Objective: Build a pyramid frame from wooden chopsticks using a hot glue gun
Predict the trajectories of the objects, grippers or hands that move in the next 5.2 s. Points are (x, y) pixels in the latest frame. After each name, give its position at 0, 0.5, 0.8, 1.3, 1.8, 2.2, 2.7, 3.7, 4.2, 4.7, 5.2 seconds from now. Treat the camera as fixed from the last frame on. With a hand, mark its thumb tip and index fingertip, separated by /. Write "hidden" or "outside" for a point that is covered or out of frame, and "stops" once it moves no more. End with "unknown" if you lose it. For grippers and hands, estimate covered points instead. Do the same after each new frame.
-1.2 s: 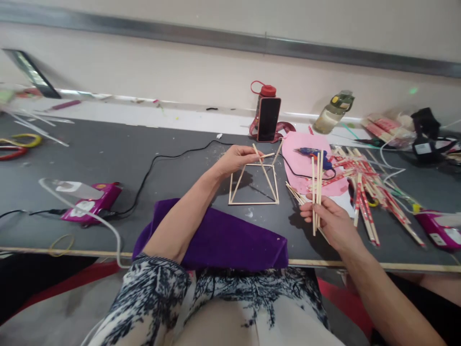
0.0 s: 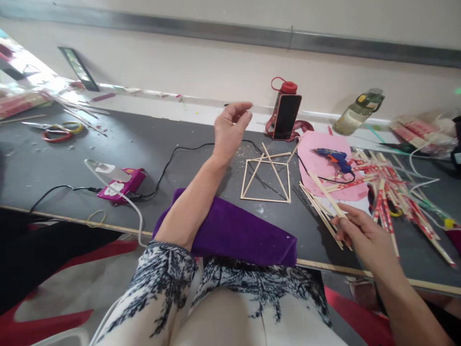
bunch of bare wooden chopsticks: (329, 199) (295, 197) (289, 191) (300, 188) (340, 206) (332, 211) (331, 206) (334, 213) (334, 213) (335, 213) (324, 213)
left hand: (253, 113)/(253, 105) (310, 209)/(316, 206) (296, 189)/(299, 192) (312, 195)/(312, 195) (247, 163)/(248, 161) (250, 171)/(250, 171) (272, 188)/(272, 189) (265, 202)/(268, 203) (262, 201)/(265, 201) (267, 204)/(270, 204) (266, 204)/(269, 204)
right hand: (342, 220)/(338, 206) (314, 226)/(307, 215) (316, 227)/(310, 223) (317, 229)/(308, 221) (355, 238)/(354, 234) (352, 236)/(355, 227) (317, 203)/(312, 202) (302, 160)/(301, 163) (323, 170)/(325, 176) (327, 206)/(333, 210) (326, 217)/(325, 213)

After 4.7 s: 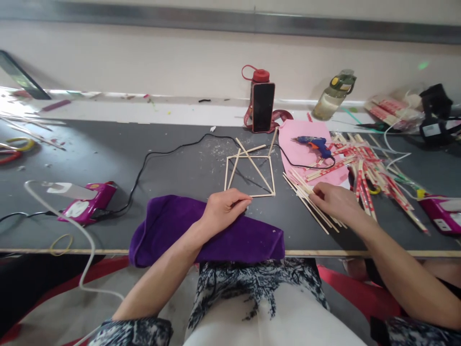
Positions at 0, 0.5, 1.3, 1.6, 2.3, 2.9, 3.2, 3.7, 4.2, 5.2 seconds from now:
bunch of bare wooden chopsticks: (317, 201) (307, 203) (303, 196) (305, 200) (310, 204) stops
single wooden chopstick: hidden hidden hidden hidden (283, 185) (263, 187) (262, 185) (257, 183) stops
left hand: (248, 202)/(251, 202) (246, 202)/(250, 202) (237, 192)/(240, 192) (221, 175)/(224, 174) (224, 164)/(227, 162) (229, 173)/(235, 169) (231, 176)/(239, 172) (235, 180)/(243, 176) stops
right hand: (310, 194)/(317, 197) (310, 206)/(309, 202) (309, 202)/(310, 200) (306, 198)/(308, 196) (294, 200)/(289, 192) (278, 198)/(272, 194) (276, 196)/(270, 191) (272, 194)/(265, 189) stops

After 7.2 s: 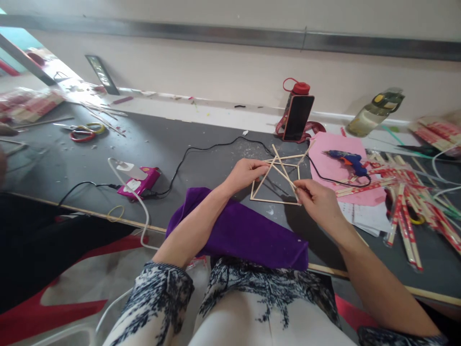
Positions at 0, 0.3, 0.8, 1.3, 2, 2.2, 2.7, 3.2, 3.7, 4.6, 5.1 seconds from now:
left hand: (268, 169)/(273, 171) (272, 170)/(273, 174) (270, 171)/(276, 171) (270, 171)/(268, 169) (267, 164)/(265, 167) (262, 161)/(261, 164) (259, 161)/(260, 163) stops
right hand: (300, 191)/(292, 186) (304, 193)/(297, 189) (298, 190)/(291, 185) (294, 191)/(287, 185) (293, 195)/(290, 188) (302, 198)/(301, 195) (302, 202)/(297, 198) stops

